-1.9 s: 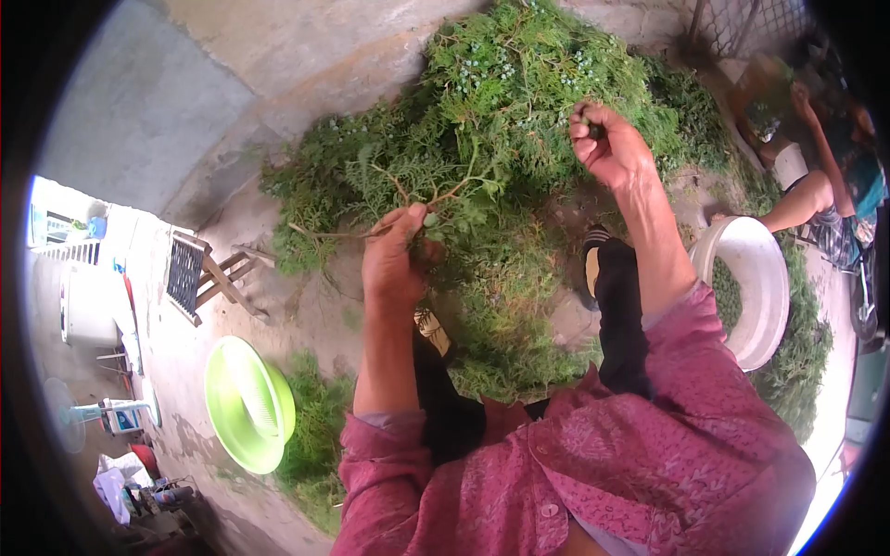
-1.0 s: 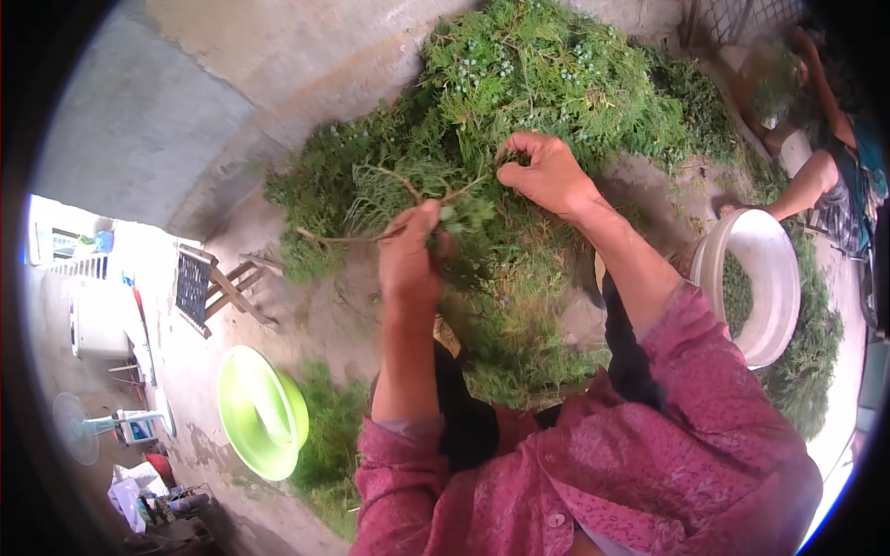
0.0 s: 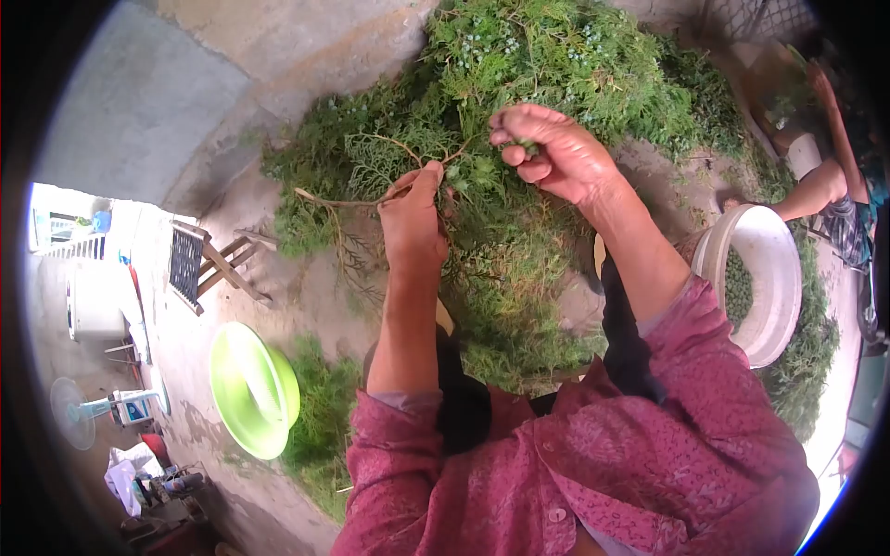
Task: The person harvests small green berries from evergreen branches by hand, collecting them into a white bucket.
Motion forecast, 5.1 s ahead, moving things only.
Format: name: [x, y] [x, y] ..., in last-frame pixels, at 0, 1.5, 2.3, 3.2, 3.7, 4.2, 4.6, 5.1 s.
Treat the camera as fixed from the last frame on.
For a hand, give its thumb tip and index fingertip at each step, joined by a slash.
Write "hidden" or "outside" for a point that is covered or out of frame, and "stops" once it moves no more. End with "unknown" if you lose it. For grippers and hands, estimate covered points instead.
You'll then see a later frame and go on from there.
forked evergreen branch: [410, 168] [416, 176] [410, 173] [389, 176] [381, 184] [359, 186] [376, 182] [390, 180]
handful of green berries: [527, 147] hidden [494, 234] [489, 250] [494, 235] [500, 220] [504, 208] hidden
left hand: [432, 164]/[433, 166] [435, 177]/[435, 186] [442, 178]/[443, 177] [418, 183]/[416, 177] [411, 180]/[412, 179] [368, 180]/[371, 180] [388, 176]/[396, 177] [410, 179]/[413, 177]
right hand: [510, 118]/[498, 119] [474, 225]/[477, 234] [488, 155]/[458, 225] [486, 259]/[464, 262] [454, 228]/[458, 240] [454, 235]/[463, 242] [481, 178]/[480, 190] [450, 218]/[448, 215]

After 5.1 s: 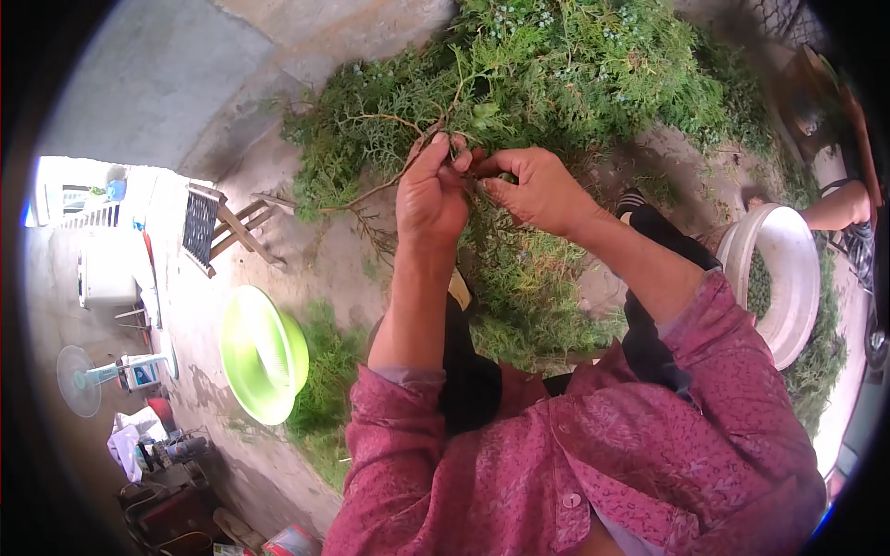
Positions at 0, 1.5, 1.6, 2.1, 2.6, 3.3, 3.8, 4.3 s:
forked evergreen branch: [420, 136] [384, 130] [391, 127] [373, 144] [367, 149] [378, 142] [391, 146] [411, 150]
left hand: [441, 137]/[444, 135] [398, 124]/[405, 128] [404, 121]/[412, 129] [386, 132]/[392, 141] [387, 133]/[391, 143] [384, 134]/[391, 132] [409, 135]/[415, 143] [434, 145]/[436, 152]
right hand: [481, 180]/[479, 177] [786, 270]/[791, 260] [768, 250]/[768, 243] [469, 181]/[473, 165] [453, 172]/[457, 171] [537, 179]/[531, 171] [440, 157]/[460, 139] [479, 178]/[488, 176]

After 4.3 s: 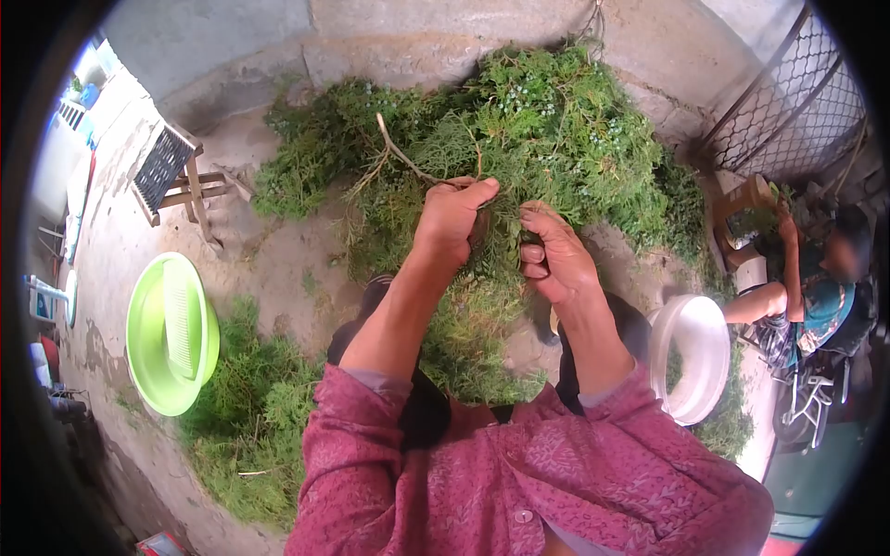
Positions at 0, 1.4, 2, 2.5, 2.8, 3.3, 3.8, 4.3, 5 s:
forked evergreen branch: [470, 174] [456, 177] [450, 167] [455, 164] [448, 162] [421, 158] [436, 159] [448, 166] [428, 156]
handful of green berries: hidden [538, 231] [509, 255] [510, 266] [511, 273] [512, 285] [510, 246] [516, 268] hidden
left hand: [492, 178]/[488, 183] [456, 155]/[452, 162] [460, 154]/[459, 163] [478, 163]/[473, 173] [475, 163]/[471, 174] [429, 143]/[424, 153] [449, 148]/[444, 159] [462, 154]/[457, 165] [449, 148]/[439, 157]
right hand: [525, 213]/[531, 214] [535, 214]/[531, 207] [503, 225]/[497, 212] [500, 193]/[493, 193] [504, 211]/[496, 213] [514, 264]/[503, 270] [504, 198]/[496, 202] [502, 240]/[499, 236] [584, 218]/[582, 212]

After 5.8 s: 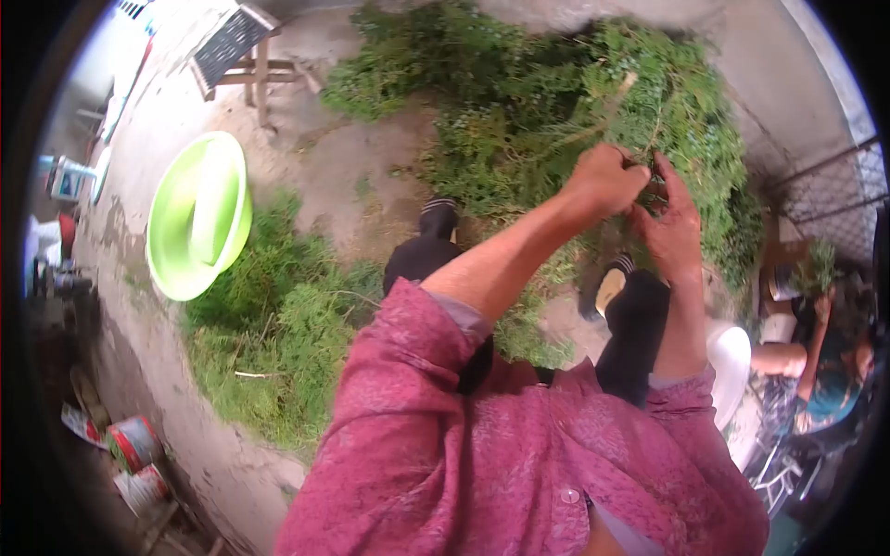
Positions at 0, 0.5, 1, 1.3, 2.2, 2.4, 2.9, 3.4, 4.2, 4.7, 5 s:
short leafy evergreen sprig: hidden hidden hidden hidden [598, 190] [632, 213] [660, 211] [661, 211] [638, 206] [649, 213] [640, 225]
left hand: [645, 173]/[633, 179] [614, 177]/[598, 160] [515, 85]/[516, 92] [590, 165]/[585, 163] [584, 176]/[592, 150] [628, 197]/[649, 165] [653, 187]/[664, 167] [655, 185]/[670, 170] [639, 169]/[640, 158] [648, 174]/[641, 187] [648, 188]/[637, 200]
right hand: [638, 199]/[662, 158] [587, 138]/[578, 137] [486, 210]/[494, 211] [510, 209]/[513, 184] [599, 171]/[603, 179] [640, 171]/[632, 173] [674, 178]/[655, 155] [672, 194]/[671, 158] [689, 201]/[668, 169] [683, 200]/[668, 193] [672, 212]/[659, 199]

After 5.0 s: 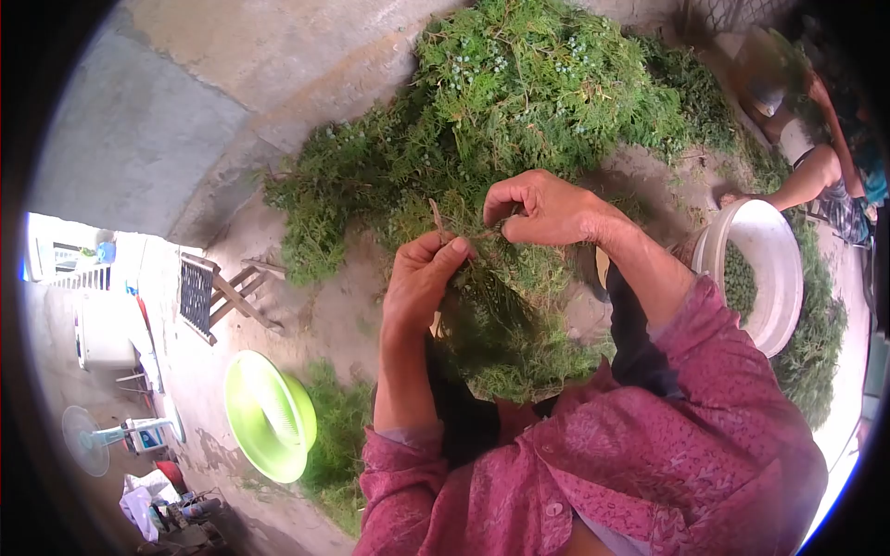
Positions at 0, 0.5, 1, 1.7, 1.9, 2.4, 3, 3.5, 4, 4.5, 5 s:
short leafy evergreen sprig: [487, 275] [474, 283] [438, 279] [448, 282] [441, 284] [443, 280] [454, 266] [469, 280] [463, 276] [461, 259] [464, 261]
handful of green berries: hidden hidden hidden hidden hidden [528, 186] [497, 232] [503, 246] [507, 225] [512, 201] [517, 211]
left hand: [464, 242]/[469, 256] [445, 237]/[451, 254] [393, 241]/[403, 255] [397, 233]/[409, 246] [391, 234]/[402, 249] [384, 233]/[395, 245] [429, 217]/[433, 215] [472, 237]/[467, 232] [458, 231]/[456, 226] [417, 229]/[414, 223] [433, 232]/[437, 227]
right hand: [512, 232]/[497, 226] [490, 257]/[475, 237] [515, 178]/[513, 183] [463, 224]/[450, 210] [467, 225]/[458, 217] [510, 177]/[503, 172] [491, 161]/[469, 226] [477, 181]/[460, 240] [461, 231]/[464, 245] [489, 179]/[483, 192] [483, 185]/[470, 191]

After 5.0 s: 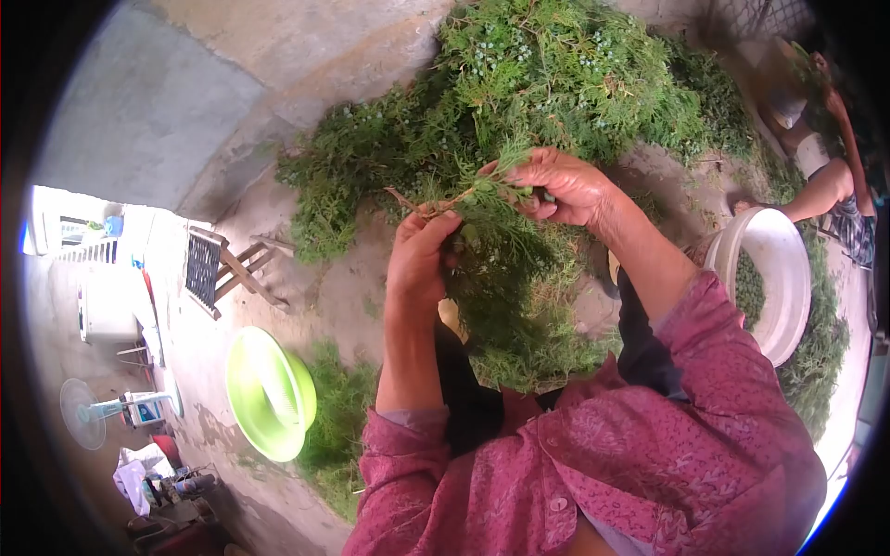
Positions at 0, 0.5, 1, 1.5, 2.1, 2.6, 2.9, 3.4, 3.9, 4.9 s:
short leafy evergreen sprig: [484, 243] [486, 245] [467, 246] [482, 256] [455, 245] [480, 253] [475, 252] [476, 248] [488, 249] [492, 257]
handful of green berries: [541, 196] [540, 188] [538, 181] [515, 212] [524, 181] [523, 189] [523, 193] [523, 201] [534, 186] hidden
left hand: [454, 211]/[458, 206] [461, 208]/[463, 216] [420, 202]/[425, 206] [437, 204]/[445, 213] [408, 197]/[421, 213] [446, 198]/[454, 215] [437, 197]/[448, 215] [432, 193]/[445, 203] [453, 204]/[459, 213] [465, 201]/[472, 208]
right hand: [509, 167]/[493, 172] [499, 184]/[494, 179] [518, 166]/[515, 165] [476, 197]/[467, 190] [507, 158]/[505, 168] [468, 222]/[483, 222] [484, 213]/[489, 219] [496, 171]/[495, 184] [506, 170]/[502, 174] [483, 225]/[492, 218]

